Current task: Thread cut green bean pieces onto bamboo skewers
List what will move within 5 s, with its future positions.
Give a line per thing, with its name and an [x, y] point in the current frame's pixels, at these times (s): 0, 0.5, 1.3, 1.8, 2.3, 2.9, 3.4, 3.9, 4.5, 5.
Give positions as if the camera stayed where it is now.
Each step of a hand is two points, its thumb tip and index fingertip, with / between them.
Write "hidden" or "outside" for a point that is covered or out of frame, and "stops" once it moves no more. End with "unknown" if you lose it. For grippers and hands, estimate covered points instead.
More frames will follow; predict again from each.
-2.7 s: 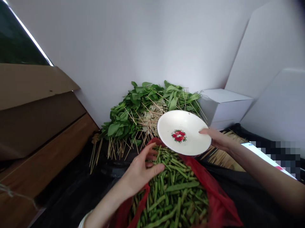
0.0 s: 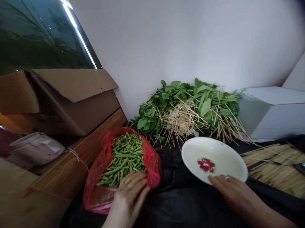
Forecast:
white enamel bowl with red flower: [214, 161] [202, 172] [202, 172] [202, 172] [202, 172] [202, 172] [202, 172] [202, 172] [201, 167] [199, 179]
red plastic bag of green beans: [123, 169] [122, 170] [128, 155] stops
double handful of cut green beans: hidden hidden hidden hidden [124, 165] [125, 155] [126, 137] [197, 153] [202, 188] [202, 188]
left hand: [144, 186]/[149, 178] [122, 170]/[124, 157] unknown
right hand: [227, 190]/[206, 180] [138, 173]/[135, 176] [143, 171]/[132, 158] [137, 174]/[127, 151] [135, 174]/[125, 149] [132, 167]/[124, 149] [130, 146]/[127, 127] [202, 160]/[197, 140] [224, 153]/[216, 149] [227, 168]/[219, 158]

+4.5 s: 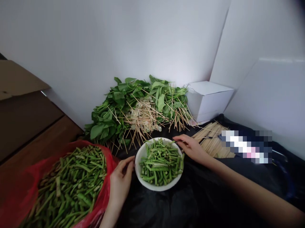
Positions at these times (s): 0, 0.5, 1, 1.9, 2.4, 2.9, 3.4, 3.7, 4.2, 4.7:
white enamel bowl with red flower: [160, 164] [159, 177] [158, 182] [160, 188] stops
bamboo skewer with a row of beans: hidden hidden [179, 142] [176, 134] [162, 140] [169, 141] [170, 144] stops
cut green bean piece: hidden hidden [162, 142] [159, 133] [148, 148] [148, 137] stops
left hand: [135, 162]/[136, 156] [135, 174]/[129, 161] [143, 165]/[143, 161] [159, 139]/[158, 138] [152, 151]/[151, 148] [149, 140]/[149, 138] [149, 140]/[149, 139] [149, 140]/[149, 137] [148, 141]/[148, 139] [149, 141]/[149, 140]
right hand: [176, 144]/[171, 142] [179, 157]/[174, 149] [183, 142]/[180, 144] [178, 136]/[175, 136] [164, 141]/[160, 140] [169, 142]/[163, 139] [168, 144]/[162, 141] stops

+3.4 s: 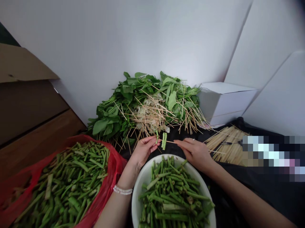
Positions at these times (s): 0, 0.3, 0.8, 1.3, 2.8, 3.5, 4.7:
bamboo skewer with a row of beans: [183, 145] [185, 145] [184, 146] [185, 146] [188, 137] [185, 143] [185, 146]
cut green bean piece: [157, 137] [158, 136] [158, 137] [158, 138] [164, 132] [159, 143] [159, 145]
cut green bean piece: hidden hidden hidden hidden [161, 148] [157, 136] [159, 138]
left hand: [158, 139]/[158, 138] [159, 139]/[158, 136] [159, 139]/[157, 138] [159, 140]/[158, 139] [164, 145]/[161, 145] [159, 139]/[157, 135] [161, 141]/[158, 139]
right hand: [182, 146]/[174, 142] [183, 145]/[175, 141] [182, 146]/[174, 142] [182, 147]/[174, 143] [187, 139]/[181, 135] [182, 144]/[176, 140] [181, 146]/[174, 144]

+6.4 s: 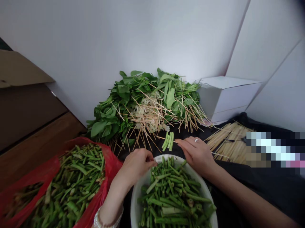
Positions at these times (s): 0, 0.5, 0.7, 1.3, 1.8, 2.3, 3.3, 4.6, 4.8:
cut green bean piece: hidden [156, 143] [152, 143] [154, 140] [154, 140] [153, 143] [166, 135] [161, 145] [161, 146]
cut green bean piece: hidden hidden hidden hidden hidden hidden [160, 160] [153, 145] [152, 146]
left hand: [156, 163]/[154, 165] [156, 148]/[156, 145] [155, 146]/[154, 142] [156, 145]/[153, 141] [156, 145]/[153, 139] [154, 143]/[152, 139] [165, 163]/[166, 161] [156, 144]/[154, 140] [156, 145]/[153, 141]

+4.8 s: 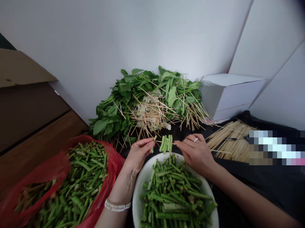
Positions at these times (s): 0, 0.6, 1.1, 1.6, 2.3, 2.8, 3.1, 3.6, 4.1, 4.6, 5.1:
cut green bean piece: [162, 144] [163, 143] [164, 138] [165, 138] [165, 138] [164, 142] [162, 146] stops
cut green bean piece: [153, 144] [159, 144] [162, 139] [162, 139] [162, 139] [161, 143] [160, 147] stops
cut green bean piece: hidden hidden hidden hidden [153, 159] [155, 146] [155, 147] [155, 144] stops
left hand: [157, 143]/[154, 139] [160, 146]/[159, 144] [153, 161]/[155, 160] [154, 161]/[156, 162] [155, 159]/[156, 159] [154, 139]/[150, 137] [154, 138]/[150, 135] [155, 142]/[153, 135] [156, 143]/[153, 137] [159, 144]/[156, 139] [158, 144]/[154, 136]

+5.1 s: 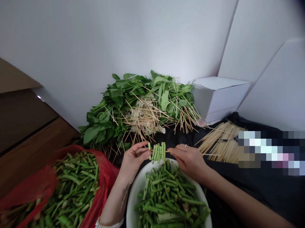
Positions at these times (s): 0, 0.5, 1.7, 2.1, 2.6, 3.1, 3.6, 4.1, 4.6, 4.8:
bamboo skewer with a row of beans: [180, 153] [179, 147] [185, 140] stops
thin bamboo skewer: hidden hidden [200, 149] [191, 144] [195, 155] [190, 161] [185, 162] stops
cut green bean piece: [150, 151] [152, 152] [164, 143] stops
pale cut green bean piece: hidden hidden hidden hidden [157, 167] [149, 171] [144, 170] stops
left hand: [152, 151]/[149, 143] [153, 151]/[151, 145] [155, 203]/[157, 190] [152, 186]/[156, 178] [156, 173]/[153, 171] [146, 169]/[143, 168] [144, 170]/[141, 159] [144, 171]/[142, 165] stops
right hand: [175, 153]/[168, 153] [176, 152]/[167, 151] [198, 150]/[195, 153] [185, 145]/[183, 147] [176, 160]/[167, 159] [177, 161]/[166, 158] [175, 165]/[164, 163] stops

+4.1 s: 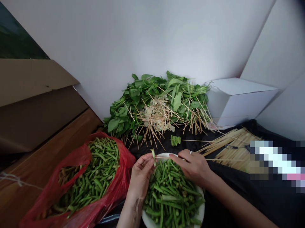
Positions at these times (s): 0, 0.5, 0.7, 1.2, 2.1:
thin bamboo skewer: [188, 158] [188, 159] [188, 160] [189, 163] [197, 161]
pale cut green bean piece: [154, 157] [153, 157] [154, 158] [156, 158] [169, 155]
left hand: [154, 159]/[152, 155] [153, 160]/[151, 156] [154, 161]/[152, 157] [157, 161]/[152, 154] [165, 167]/[163, 162]

